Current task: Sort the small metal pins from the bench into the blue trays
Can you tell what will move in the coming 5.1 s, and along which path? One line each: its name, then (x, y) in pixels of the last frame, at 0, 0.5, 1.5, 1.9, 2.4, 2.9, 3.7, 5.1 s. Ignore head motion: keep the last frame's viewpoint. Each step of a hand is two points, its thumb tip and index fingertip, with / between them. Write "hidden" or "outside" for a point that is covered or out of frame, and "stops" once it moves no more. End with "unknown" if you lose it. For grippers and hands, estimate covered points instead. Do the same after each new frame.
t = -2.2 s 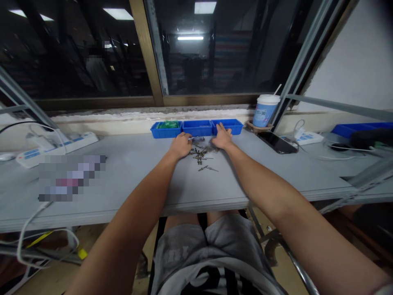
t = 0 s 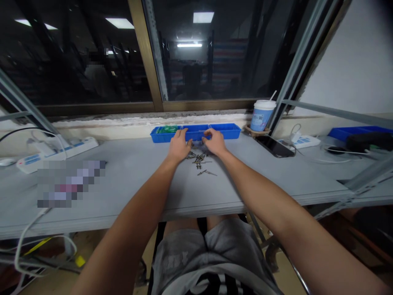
left hand: (190, 140)/(188, 129) (189, 146)/(189, 145) (194, 149)/(195, 150) (193, 144)/(196, 144) (192, 142)/(195, 143) (193, 144)/(188, 140) (192, 149)/(191, 149) (193, 139)/(195, 136)
right hand: (203, 138)/(203, 135) (210, 144)/(214, 129) (195, 152)/(194, 153) (198, 146)/(194, 148) (196, 139)/(197, 138) (216, 141)/(215, 130) (192, 151)/(193, 149) (199, 135)/(198, 141)

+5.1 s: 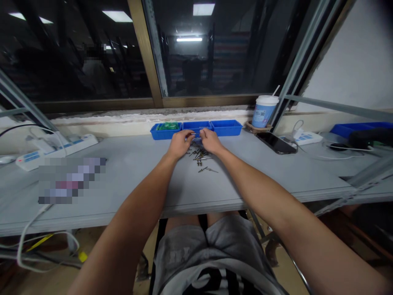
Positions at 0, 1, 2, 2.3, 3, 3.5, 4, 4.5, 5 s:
left hand: (194, 136)/(195, 133) (188, 139)/(188, 133) (191, 146)/(195, 145) (190, 147)/(196, 144) (193, 148)/(196, 149) (195, 138)/(197, 137) (191, 132)/(191, 139) (192, 131)/(191, 139) (184, 141)/(188, 140)
right hand: (200, 131)/(199, 138) (217, 136)/(218, 124) (212, 138)/(210, 135) (199, 146)/(198, 146) (199, 149)/(195, 152) (204, 136)/(202, 137) (196, 137)/(195, 136) (199, 134)/(198, 136) (215, 138)/(218, 124)

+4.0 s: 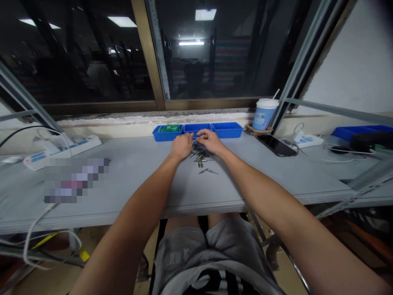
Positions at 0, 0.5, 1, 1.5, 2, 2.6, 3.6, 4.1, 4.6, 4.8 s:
left hand: (192, 134)/(192, 141) (193, 133)/(192, 141) (185, 143)/(189, 142) (186, 147)/(191, 145) (189, 148)/(193, 149) (190, 147)/(196, 145) (197, 138)/(198, 139) (195, 139)/(195, 141) (188, 139)/(189, 134) (187, 145)/(189, 144)
right hand: (197, 139)/(196, 138) (200, 136)/(199, 138) (216, 140)/(219, 127) (216, 142)/(220, 129) (208, 142)/(205, 139) (209, 143)/(209, 144) (200, 132)/(200, 142) (198, 134)/(200, 139) (214, 138)/(214, 129) (219, 140)/(219, 128)

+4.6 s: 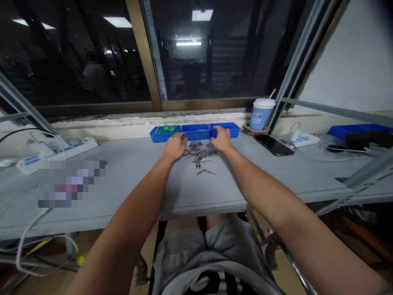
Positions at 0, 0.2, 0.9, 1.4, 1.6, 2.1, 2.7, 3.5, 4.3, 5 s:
small clear plastic bag: hidden hidden (195, 144) (194, 147) (196, 144) (195, 139) (193, 136) (201, 130) stops
left hand: (186, 139)/(186, 134) (185, 145)/(187, 144) (185, 150)/(187, 152) (185, 149)/(187, 152) (185, 147)/(187, 150) (194, 142)/(193, 139) (192, 138)/(189, 133) (183, 139)/(180, 133) (191, 149)/(195, 147) (195, 150)/(197, 145)
right hand: (212, 138)/(212, 129) (217, 140)/(217, 127) (202, 143)/(198, 139) (192, 152)/(191, 148) (197, 146)/(195, 144) (197, 141)/(196, 133) (196, 140)/(197, 134) (205, 137)/(201, 127) (197, 147)/(198, 144) (203, 148)/(200, 150)

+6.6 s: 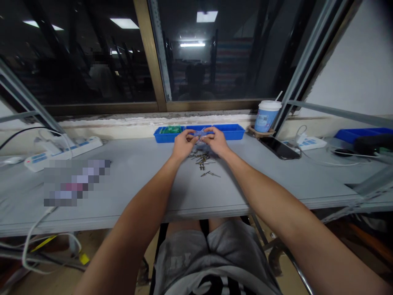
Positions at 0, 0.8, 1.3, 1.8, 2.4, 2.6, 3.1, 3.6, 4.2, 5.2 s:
small clear plastic bag: (200, 135) (206, 130) (205, 131) (206, 131) (206, 131) (206, 131) (206, 131) hidden hidden hidden
small clear plastic bag: hidden hidden hidden hidden (201, 146) (200, 148) (198, 147) (198, 142) (198, 141) (204, 134)
left hand: (198, 138)/(196, 134) (189, 141)/(188, 136) (192, 145)/(191, 139) (192, 145)/(192, 140) (200, 151)/(200, 150) (199, 153)/(202, 151) (198, 149)/(198, 140) (196, 141)/(198, 140) (197, 140)/(197, 141) (192, 143)/(192, 138)
right hand: (201, 138)/(202, 132) (208, 141)/(207, 126) (206, 144)/(208, 127) (205, 145)/(207, 131) (201, 148)/(201, 143) (201, 150)/(199, 149) (201, 145)/(201, 146) (200, 143)/(201, 141) (201, 141)/(200, 137) unknown

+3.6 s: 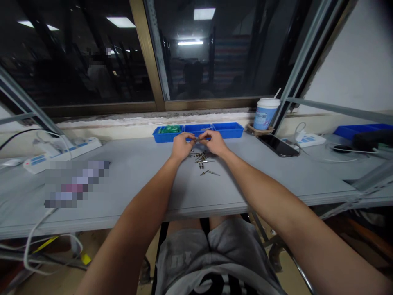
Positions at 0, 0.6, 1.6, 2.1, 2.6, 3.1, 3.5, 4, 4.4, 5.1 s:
small clear plastic bag: (197, 141) (197, 140) (203, 133) (205, 129) stops
left hand: (195, 140)/(197, 140) (196, 139)/(196, 140) (190, 142)/(191, 137) (192, 145)/(192, 139) (193, 146)/(194, 141) (199, 151)/(199, 148) (199, 152)/(199, 150) (200, 153)/(200, 151) (205, 152)/(208, 149) (195, 141)/(195, 140)

